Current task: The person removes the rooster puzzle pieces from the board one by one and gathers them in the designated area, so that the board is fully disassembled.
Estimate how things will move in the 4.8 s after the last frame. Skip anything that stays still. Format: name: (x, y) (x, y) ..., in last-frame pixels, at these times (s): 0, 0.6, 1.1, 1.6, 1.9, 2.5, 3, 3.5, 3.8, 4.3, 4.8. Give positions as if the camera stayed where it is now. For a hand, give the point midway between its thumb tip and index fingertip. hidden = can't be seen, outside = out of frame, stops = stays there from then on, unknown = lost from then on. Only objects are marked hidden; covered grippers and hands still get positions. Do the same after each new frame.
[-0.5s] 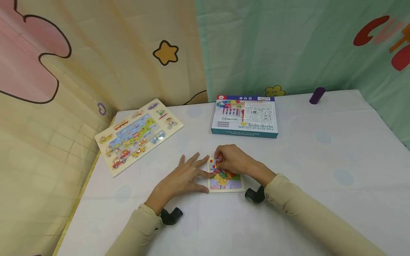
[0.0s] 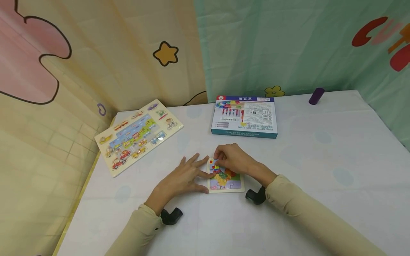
rooster head puzzle piece: (214, 164) (226, 162) (249, 162) stops
right hand: (214, 163) (226, 159) (250, 158) (253, 159) (252, 159) (244, 158) (220, 165) (218, 166) stops

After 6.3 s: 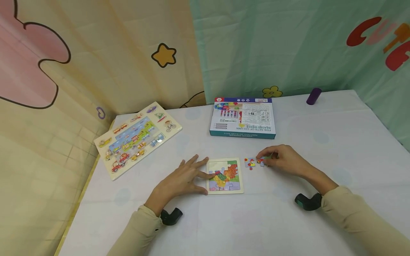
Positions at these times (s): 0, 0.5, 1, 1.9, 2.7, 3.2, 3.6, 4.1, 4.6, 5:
right hand: (261, 161) (262, 161) (261, 161) (261, 161) (253, 154) (230, 161) (226, 162) stops

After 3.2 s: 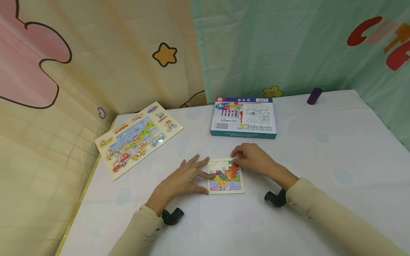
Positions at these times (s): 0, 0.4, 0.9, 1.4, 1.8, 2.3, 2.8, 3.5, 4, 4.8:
green and red tail puzzle piece: (233, 166) (232, 167) hidden hidden hidden (233, 169) (239, 167) (267, 163) (281, 161) (280, 161)
right hand: (231, 161) (227, 162) (228, 162) (227, 161) (227, 162) (229, 164) (237, 162) (266, 158) (279, 157) (278, 158)

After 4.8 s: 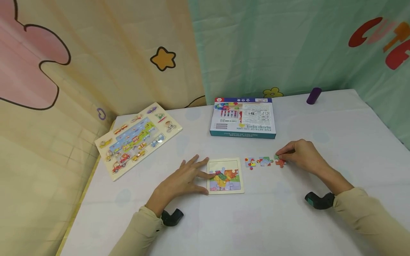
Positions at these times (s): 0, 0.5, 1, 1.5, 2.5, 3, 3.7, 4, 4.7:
lavender and green puzzle piece: (216, 175) (216, 175) (216, 175) (216, 175) (216, 175) (214, 174) (214, 174) (214, 175) (241, 172)
right hand: (278, 158) (279, 158) (265, 157) (226, 171) (216, 177) (217, 177) (217, 177) (216, 175) (245, 171)

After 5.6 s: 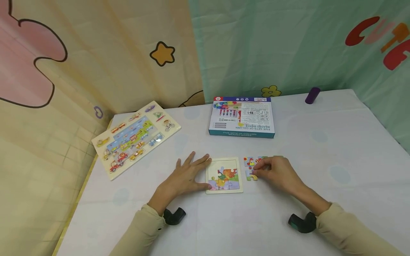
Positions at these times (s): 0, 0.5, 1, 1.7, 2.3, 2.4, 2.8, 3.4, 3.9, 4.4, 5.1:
rooster body puzzle piece: (222, 174) (222, 174) (222, 174) (222, 174) (222, 174) (222, 174) (223, 175) (224, 174) (228, 174) (245, 174) (267, 174)
right hand: (254, 173) (254, 174) (254, 174) (246, 171) (226, 175) (226, 175) (225, 176) (225, 175) (229, 173) (248, 172) (270, 172)

